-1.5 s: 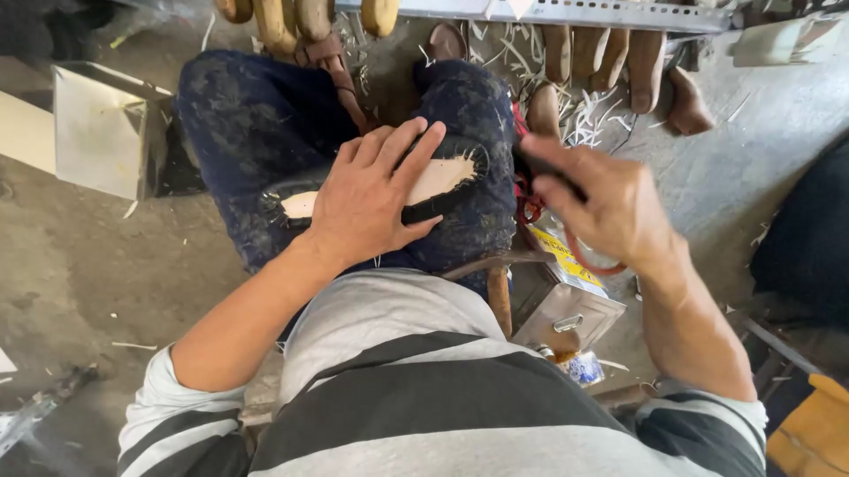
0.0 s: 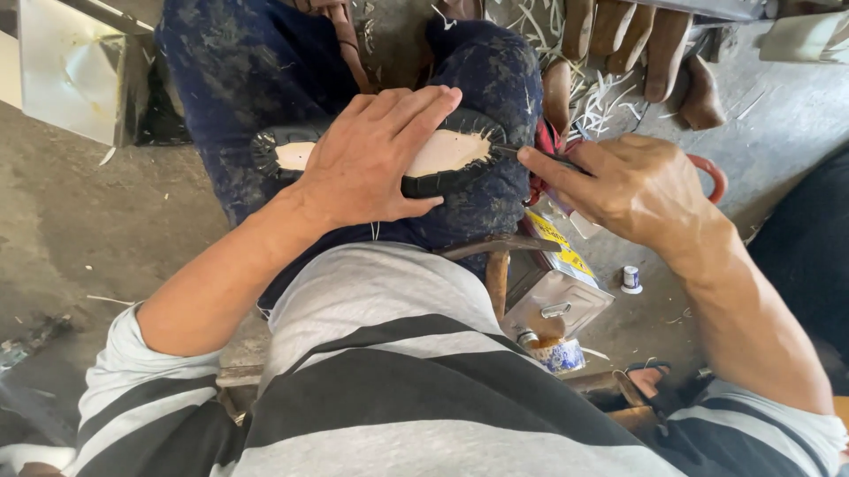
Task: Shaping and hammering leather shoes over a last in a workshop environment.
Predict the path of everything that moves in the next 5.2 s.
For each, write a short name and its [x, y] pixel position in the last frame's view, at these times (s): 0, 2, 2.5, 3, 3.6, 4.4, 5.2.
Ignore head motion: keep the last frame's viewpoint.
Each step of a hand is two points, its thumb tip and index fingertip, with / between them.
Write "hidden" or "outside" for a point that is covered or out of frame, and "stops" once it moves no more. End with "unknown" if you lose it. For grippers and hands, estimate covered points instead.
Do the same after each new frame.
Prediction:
black leather shoe on a last: [381, 152] [385, 170] [384, 159] [393, 168] [392, 169] [395, 194] [377, 184]
red-handled scissors: [610, 170] hidden outside hidden hidden hidden hidden
cobbler's hammer with wooden handle: [497, 260] [497, 260] [497, 260] [612, 312] [556, 209] [595, 240] [549, 255]
left hand: [436, 202]/[452, 95] [447, 192]/[459, 116] [441, 189]/[449, 98] [447, 194]/[465, 120] [443, 190]/[460, 127] [489, 217]/[478, 168] [494, 195]/[468, 165]

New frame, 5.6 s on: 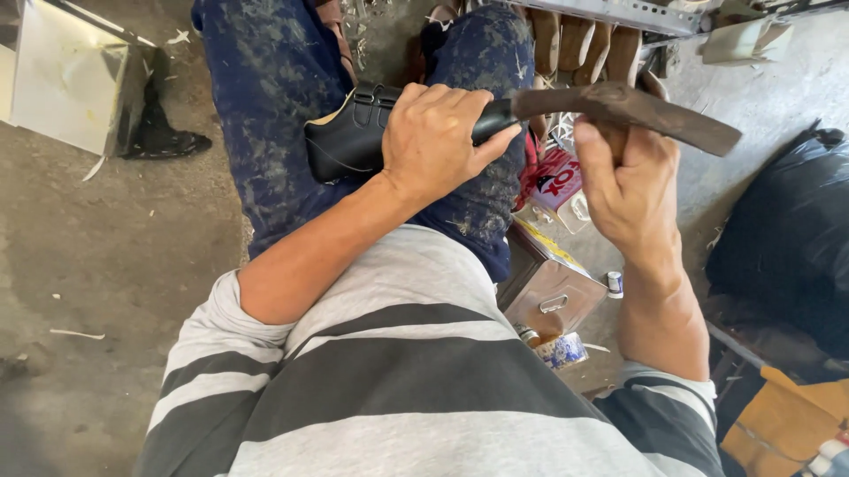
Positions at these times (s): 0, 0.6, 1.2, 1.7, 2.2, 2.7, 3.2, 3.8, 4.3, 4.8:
black leather shoe on a last: [405, 133] [418, 122] [449, 151] [417, 159] [418, 148] [422, 140] [417, 131] [372, 145] [375, 148] [356, 139]
cobbler's hammer with wooden handle: [616, 117] [623, 96] [612, 141] [608, 239] [605, 184] [567, 172] [600, 135] [531, 160] [479, 155] [490, 147]
left hand: [515, 128]/[481, 109] [521, 124]/[496, 98] [489, 190]/[485, 132] [458, 197]/[452, 148] [477, 189]/[469, 138] [481, 177]/[470, 129] [463, 158]/[456, 110] [363, 168]/[370, 117] [350, 165]/[357, 115] [325, 150]/[339, 97]
right hand: [585, 123]/[590, 148] [602, 104]/[594, 141] [584, 145]/[571, 190] [551, 237]/[564, 200] [556, 203]/[572, 172] [527, 183]/[558, 161] [559, 147]/[559, 212] [488, 163]/[488, 212] [449, 180]/[445, 157] [455, 163]/[473, 166]

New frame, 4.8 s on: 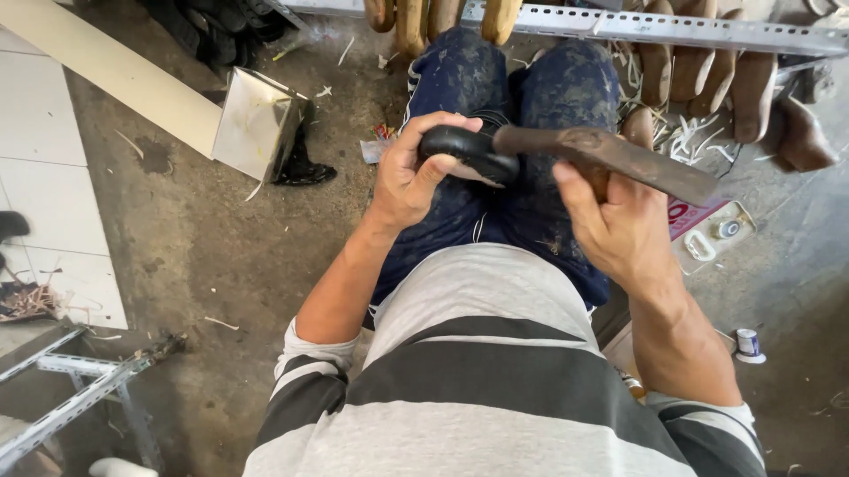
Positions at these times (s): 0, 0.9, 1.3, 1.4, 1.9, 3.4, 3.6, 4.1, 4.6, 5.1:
black leather shoe on a last: [471, 148] [466, 145] [461, 146] [462, 147] [510, 133] [531, 113] [530, 114] [569, 114] [560, 131] [561, 135]
cobbler's hammer with wooden handle: [594, 156] [516, 113] [481, 113] [533, 103] [754, 140] [662, 152] [704, 150] [783, 136] [751, 168] [785, 150]
left hand: [446, 155]/[460, 115] [458, 137]/[430, 98] [457, 136]/[430, 96] [445, 139]/[419, 97] [461, 174]/[441, 130] [600, 132]/[566, 84] [599, 137]/[567, 85] [624, 143]/[603, 63] [632, 151]/[615, 44] [625, 152]/[613, 45]
right hand: [559, 170]/[576, 175] [430, 140]/[459, 127] [458, 125]/[481, 123] [496, 115]/[509, 122] [709, 141]/[698, 156] [643, 154]/[652, 142] [665, 151]/[678, 145] [747, 133]/[728, 152] [703, 162]/[701, 157] [736, 148]/[715, 171]

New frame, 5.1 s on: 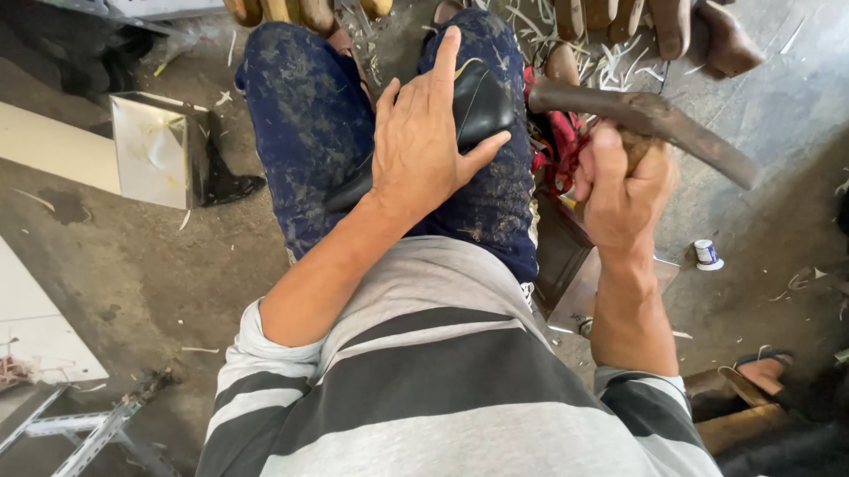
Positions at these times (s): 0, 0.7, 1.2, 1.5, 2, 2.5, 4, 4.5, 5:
black leather shoe on a last: [431, 138] [405, 163] [396, 174] [389, 170] [388, 168] [356, 132] [281, 185] [266, 190] [253, 198]
cobbler's hammer with wooden handle: [642, 125] [561, 109] [514, 105] [486, 133] [495, 96] [564, 116] [411, 170] [400, 183] [338, 175]
left hand: [506, 138]/[451, 37] [431, 109]/[412, 46] [423, 119]/[396, 52] [422, 118]/[394, 51] [419, 121]/[392, 49] [400, 174]/[352, 95] [304, 206]/[269, 152] [274, 215]/[249, 159] [214, 226]/[204, 169]
right hand: [596, 130]/[584, 153] [534, 110]/[525, 143] [471, 109]/[475, 134] [442, 141]/[448, 113] [474, 107]/[476, 128] [529, 129]/[522, 143] [391, 179]/[413, 217] [388, 191]/[405, 227] [319, 198]/[325, 169]

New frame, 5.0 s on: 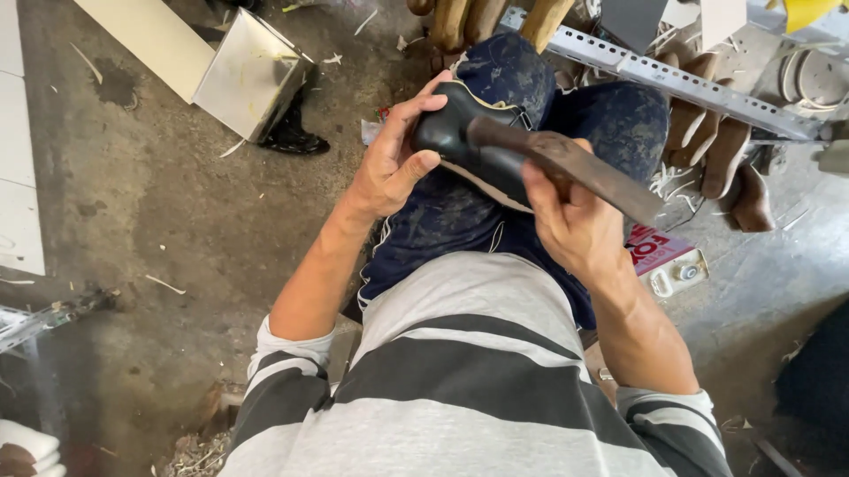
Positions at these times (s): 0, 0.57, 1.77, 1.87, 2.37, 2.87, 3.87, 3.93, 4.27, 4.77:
black leather shoe on a last: [480, 146] [476, 154] [534, 143] [543, 147] [552, 134] [587, 130] [577, 135] [578, 136] [575, 131] [596, 123]
cobbler's hammer with wooden handle: [560, 159] [550, 138] [750, 202] [790, 242] [569, 242] [723, 228] [744, 131] [702, 121] [703, 134] [672, 205]
left hand: [434, 155]/[445, 103] [434, 161]/[448, 107] [478, 161]/[476, 101] [488, 173]/[487, 114] [492, 165]/[474, 114] [594, 165]/[582, 109] [594, 180]/[587, 139] [594, 182]/[588, 140] [597, 176]/[588, 127] [618, 145]/[595, 102]
right hand: [533, 171]/[541, 150] [514, 151]/[522, 132] [702, 205]/[671, 216] [721, 246]/[704, 243] [536, 232]/[544, 227] [694, 221]/[691, 213] [700, 135]/[703, 139] [681, 131]/[689, 144] [675, 145]/[692, 168] [650, 201]/[651, 208]

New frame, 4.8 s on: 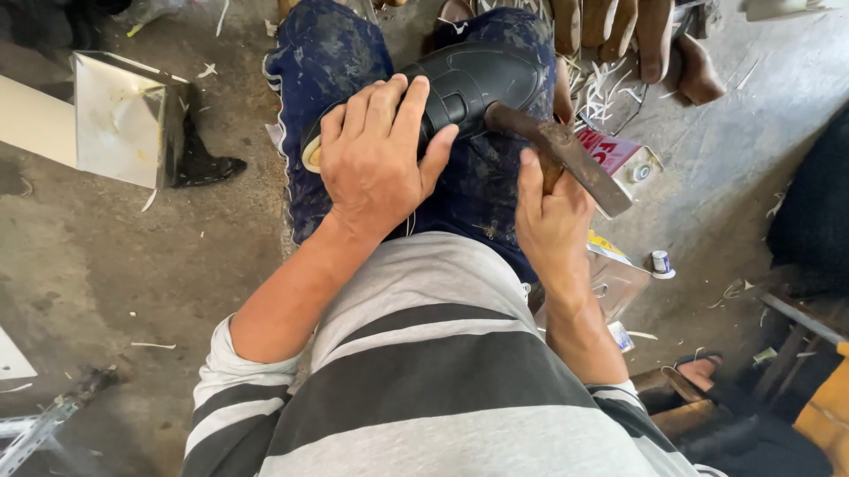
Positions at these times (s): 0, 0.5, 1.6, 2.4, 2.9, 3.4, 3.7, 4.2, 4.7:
black leather shoe on a last: [427, 106] [427, 121] [426, 104] [395, 97] [411, 93] [406, 85] [407, 87] [400, 113] [418, 119]
cobbler's hammer with wooden handle: [557, 152] [571, 183] [524, 225] [527, 207] [531, 205] [531, 205] [531, 205] [582, 209] [620, 143]
left hand: [454, 126]/[421, 80] [447, 139]/[420, 96] [447, 169]/[434, 126] [351, 70]/[417, 56] [369, 64]/[434, 46] [359, 59]/[426, 52] [361, 60]/[428, 53] [404, 170]/[413, 135] [440, 161]/[406, 113]
right hand: [532, 157]/[542, 159] [548, 180]/[542, 168] [517, 229]/[516, 244] [520, 215]/[532, 231] [522, 211]/[535, 231] [521, 210]/[536, 233] [521, 211]/[537, 234] [561, 209]/[553, 218] [593, 144]/[578, 173]

